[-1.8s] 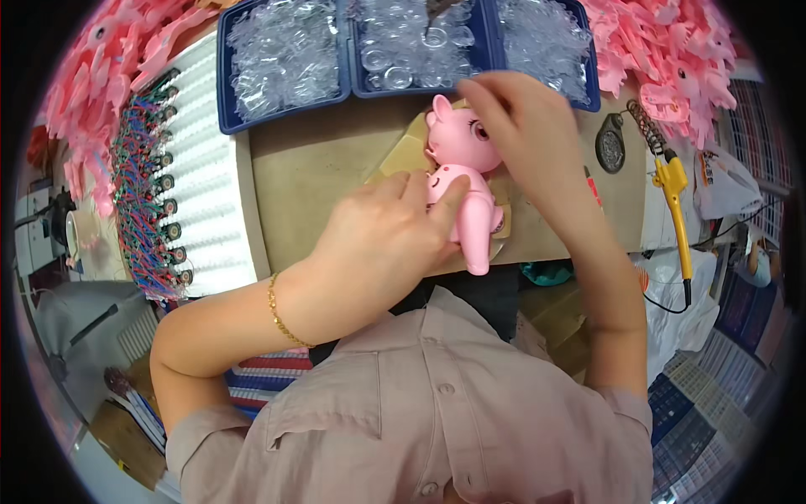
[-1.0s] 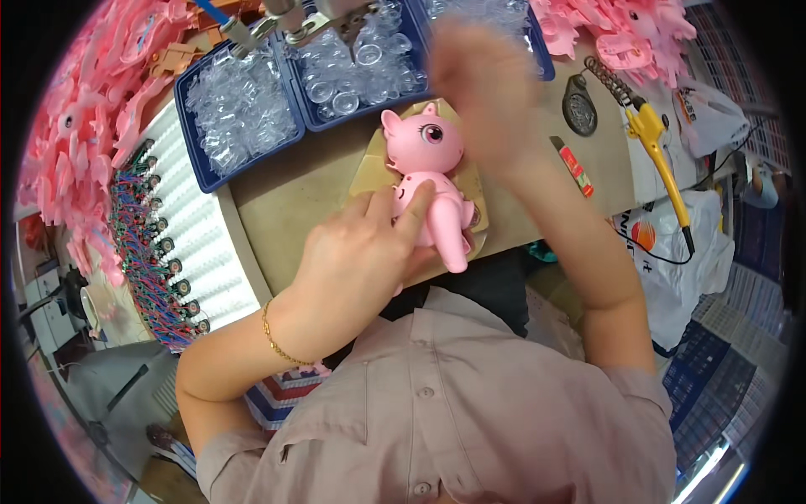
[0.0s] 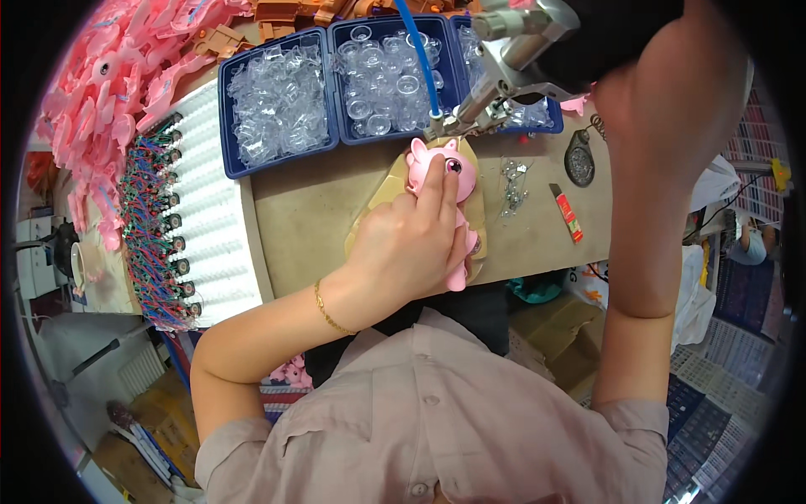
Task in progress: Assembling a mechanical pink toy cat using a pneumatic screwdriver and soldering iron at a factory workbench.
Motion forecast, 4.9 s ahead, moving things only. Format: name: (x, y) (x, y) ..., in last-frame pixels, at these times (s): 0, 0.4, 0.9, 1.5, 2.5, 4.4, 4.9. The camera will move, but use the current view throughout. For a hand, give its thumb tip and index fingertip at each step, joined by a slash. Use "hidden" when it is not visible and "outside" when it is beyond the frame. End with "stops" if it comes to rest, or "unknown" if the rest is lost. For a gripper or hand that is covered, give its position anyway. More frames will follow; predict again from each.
assembled pink toy animal: (447, 208) (446, 208) (445, 216) (444, 220) (419, 221) (420, 241) (412, 242)
black pneumatic screwdriver: (480, 32) (536, 69) (629, 131) (608, 119) (678, 66) (631, 57) (455, 269)
left hand: (456, 230)/(444, 175) (454, 230)/(442, 181) (426, 229)/(442, 176) (431, 221)/(433, 183) (334, 122)/(337, 119) (401, 324)/(399, 326) (408, 322)/(405, 327)

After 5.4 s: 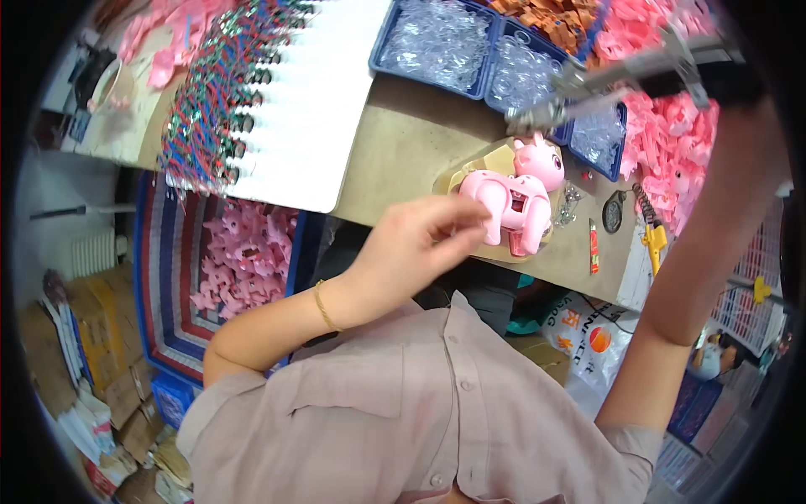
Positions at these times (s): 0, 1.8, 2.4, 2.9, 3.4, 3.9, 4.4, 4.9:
assembled pink toy animal: (516, 198) (541, 196) (497, 182) (469, 180) (475, 204) (467, 232) (483, 218) (252, 274)
black pneumatic screwdriver: (674, 69) (643, 52) stops
clear plastic ring piece: hidden hidden (447, 139) (417, 140) (402, 172) (403, 268) (434, 203) hidden
small clear plastic insert: hidden hidden (599, 152) (505, 221) hidden hidden hidden hidden
left hand: (476, 237)/(481, 213) (500, 222)/(528, 181) (471, 197)/(488, 185) (473, 233)/(463, 177) (471, 305)/(462, 189) (454, 265)/(457, 198) (447, 271)/(455, 218) (232, 275)/(250, 255)
right hand: (744, 98)/(743, 89) (601, 131)/(608, 129) (611, 154)/(608, 141) (512, 235)/(514, 214) (470, 269)/(472, 193) (628, 212)/(603, 168) (607, 180)/(554, 161) (516, 236)/(513, 209)

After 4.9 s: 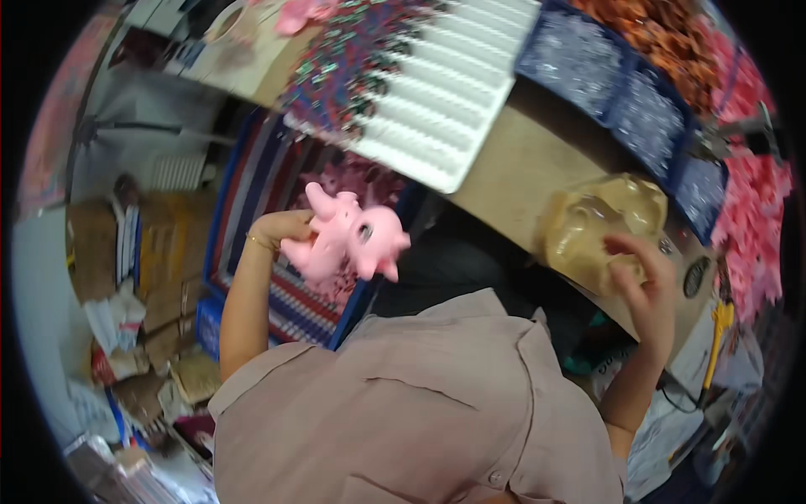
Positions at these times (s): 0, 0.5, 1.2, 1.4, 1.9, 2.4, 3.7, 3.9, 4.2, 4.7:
pink toy half shell: hidden hidden hidden hidden (650, 238) (624, 232) (616, 220) stops
orange motor gearbox: hidden hidden hidden hidden (627, 23) (575, 216) (632, 262) (623, 281) (630, 237) (621, 236)
left hand: (321, 231)/(344, 217) (391, 260)/(392, 250) (598, 20)/(613, 11) (592, 16)/(599, 10) (615, 22)/outside (558, 200)/(570, 208) (577, 272)/(608, 235) (567, 285)/(612, 261) (602, 267)/(621, 226) (335, 69)/(326, 66)
right hand: (609, 266)/(612, 238) (647, 251)/(647, 247) unknown

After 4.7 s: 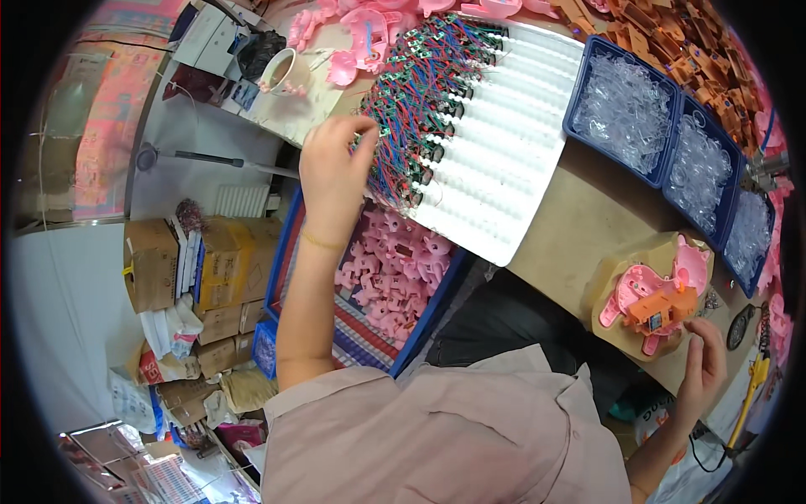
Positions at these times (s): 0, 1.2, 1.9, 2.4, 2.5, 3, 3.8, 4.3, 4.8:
wire harness with speaker and LEDs: hidden (394, 193) (645, 290) (636, 279) (648, 283) (644, 278) (647, 277) (627, 231) (629, 266)
left hand: (390, 136)/(380, 132) (375, 167)/(377, 151) (620, 303)/(634, 259) (622, 298)/(628, 260) (628, 303)/(635, 264) (627, 289)/(622, 253) (628, 289)/(638, 262) (607, 253)/(613, 243) (611, 304)/(625, 297)
right hand: (693, 342)/(693, 323) (674, 342)/(670, 331) (683, 312)/(683, 305) (683, 289)/(689, 268) (655, 301)/(656, 286) (642, 291)/(645, 284) (663, 283)/(672, 268) (674, 306)/(687, 301) unknown

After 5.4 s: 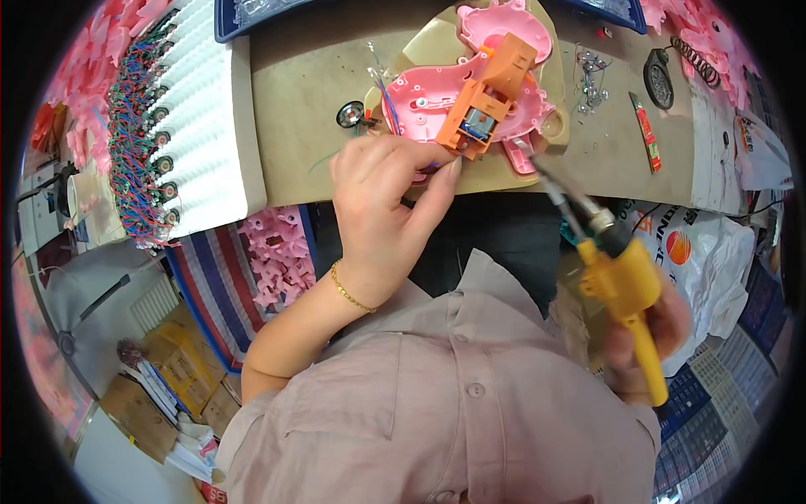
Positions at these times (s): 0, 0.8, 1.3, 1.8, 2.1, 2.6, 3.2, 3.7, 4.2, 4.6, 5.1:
wire harness with speaker and LEDs: (390, 122) (393, 121) (391, 119) (396, 107) (394, 98) (391, 80) (390, 79) (395, 142) (390, 144) (401, 138) (399, 95)
yellow soldering iron: (620, 275) (555, 265) (576, 275) (621, 239) (605, 233) (614, 224) (598, 236) (645, 225) (677, 215) (686, 210) (657, 224)
left hand: (450, 170)/(444, 165) (450, 161)/(442, 159) (450, 161)/(444, 158) (442, 150)/(433, 144) (455, 152)/(446, 151) (450, 137)/(444, 131) (450, 141)/(439, 132) (362, 140)/(343, 105) (314, 171)/(331, 138) (400, 195)/(422, 162) (463, 159)/(464, 144)
right hand: (628, 333)/(665, 255) (568, 308)/(580, 253) (570, 319)/(593, 256) (625, 314)/(648, 230) (600, 324)/(664, 268) (609, 313)/(667, 243) (611, 314)/(661, 251) (644, 319)/(686, 248) (679, 288)/(711, 229) (694, 272)/(715, 218) (665, 319)/(681, 235)

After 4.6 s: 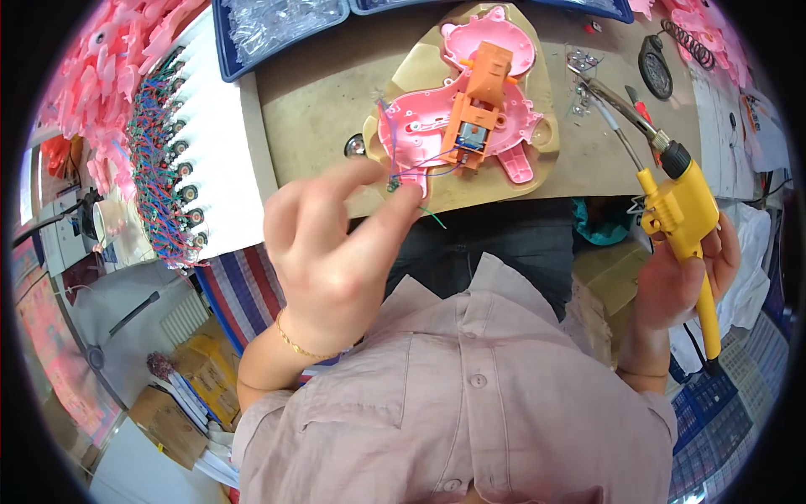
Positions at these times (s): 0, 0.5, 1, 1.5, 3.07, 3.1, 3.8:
orange motor gearbox: (477, 106) (477, 106) (477, 106) (477, 106) (447, 119) (449, 120) (447, 105)
wire harness with speaker and LEDs: (392, 164) (388, 122) (385, 114) (386, 110) (389, 184) (391, 184) hidden
yellow soldering iron: (681, 204) (645, 228) (610, 248) (594, 257) (678, 178) (676, 176) (616, 227)
left hand: (397, 216)/(410, 186) (455, 176)/(452, 163) (455, 174)/(448, 167) (451, 177)/(447, 170) (422, 111)/(428, 91) (415, 113)/(422, 91) (468, 135)/(457, 134)
right hand: (696, 268)/(718, 207) (665, 318)/(681, 230) (611, 328)/(660, 253) (591, 314)/(628, 255) (697, 221)/(708, 181) (695, 219)/(706, 178) (627, 324)/(666, 239)

